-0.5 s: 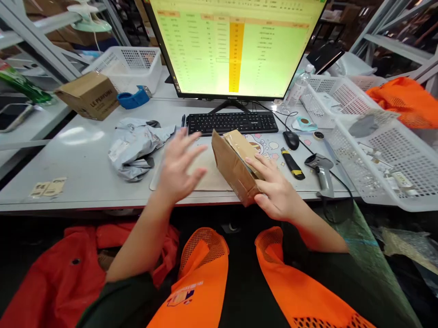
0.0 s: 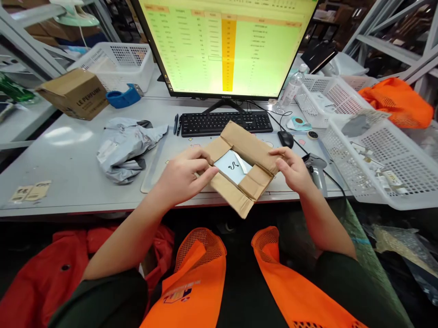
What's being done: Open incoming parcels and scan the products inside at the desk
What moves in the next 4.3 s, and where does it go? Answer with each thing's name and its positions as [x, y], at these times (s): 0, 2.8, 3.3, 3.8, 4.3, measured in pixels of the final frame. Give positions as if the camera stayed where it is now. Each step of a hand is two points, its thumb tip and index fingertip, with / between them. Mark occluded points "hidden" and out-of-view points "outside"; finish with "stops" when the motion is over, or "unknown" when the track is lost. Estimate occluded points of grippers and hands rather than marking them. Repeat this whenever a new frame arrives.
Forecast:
flat brown cardboard box: [241, 168] [273, 167] hidden hidden hidden
white beauty product box: [233, 167] hidden hidden [244, 162] [239, 161]
right hand: [272, 162]/[267, 156] [275, 225]/[313, 167] unknown

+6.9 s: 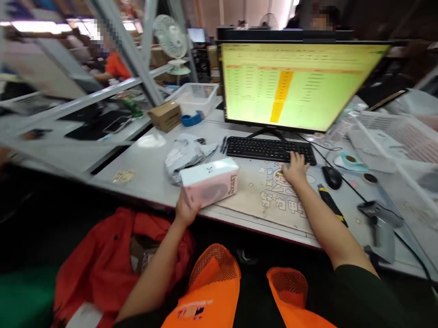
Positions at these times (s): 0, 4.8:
right hand: [284, 164]/[293, 153] [267, 230]/[269, 220]

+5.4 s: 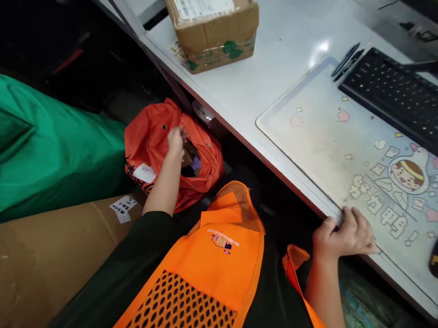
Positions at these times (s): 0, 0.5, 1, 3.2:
left hand: [178, 124]/[187, 132] [190, 125]/[186, 123] [184, 139]/[180, 141] [153, 120]/[157, 135]

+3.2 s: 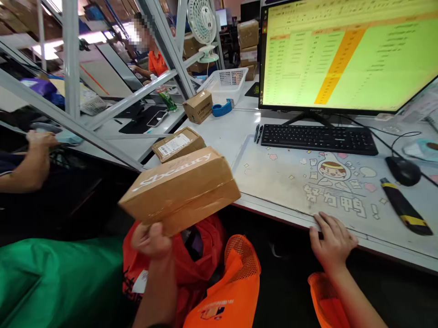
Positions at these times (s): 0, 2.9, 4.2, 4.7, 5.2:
Sbeauty carton marked 3660: [181, 191] [214, 159] stops
small Le Perfume carton: [198, 107] [323, 171] [332, 198] [318, 214] [325, 218]
small pink product pack: hidden hidden [331, 193] [318, 213] [319, 219]
left hand: [155, 218]/[158, 227] [346, 127]/[354, 148] [340, 229]/[337, 205] [309, 241]/[307, 245] unknown
right hand: [314, 224]/[316, 216] [327, 189]/[363, 153] [348, 194]/[337, 190] [346, 212]/[330, 198] [386, 199]/[379, 198]

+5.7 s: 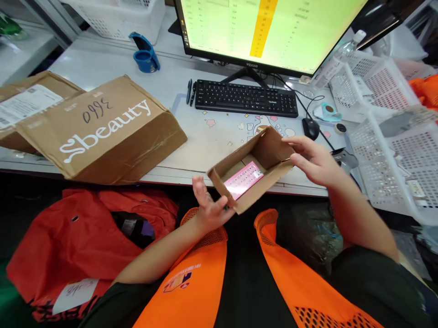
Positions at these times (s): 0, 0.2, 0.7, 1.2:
small Le Perfume carton: [250, 171] [243, 168] [216, 151] [52, 16]
left hand: [233, 204]/[230, 195] [235, 196]/[229, 184] [192, 171]/[171, 145] outside
right hand: [288, 158]/[279, 143] [297, 162]/[272, 156] [285, 170]/[285, 156] [261, 179]/[264, 171]

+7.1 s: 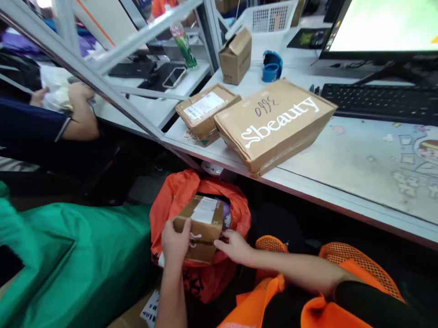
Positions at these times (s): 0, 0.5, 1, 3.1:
Sbeauty carton marked 3660: [275, 123] [275, 123] [275, 123] [339, 131]
large taped parcel with white label: [201, 226] hidden [188, 59] [204, 52]
right hand: [212, 239]/[211, 235] [121, 221]/[58, 176] [298, 203]/[284, 158] outside

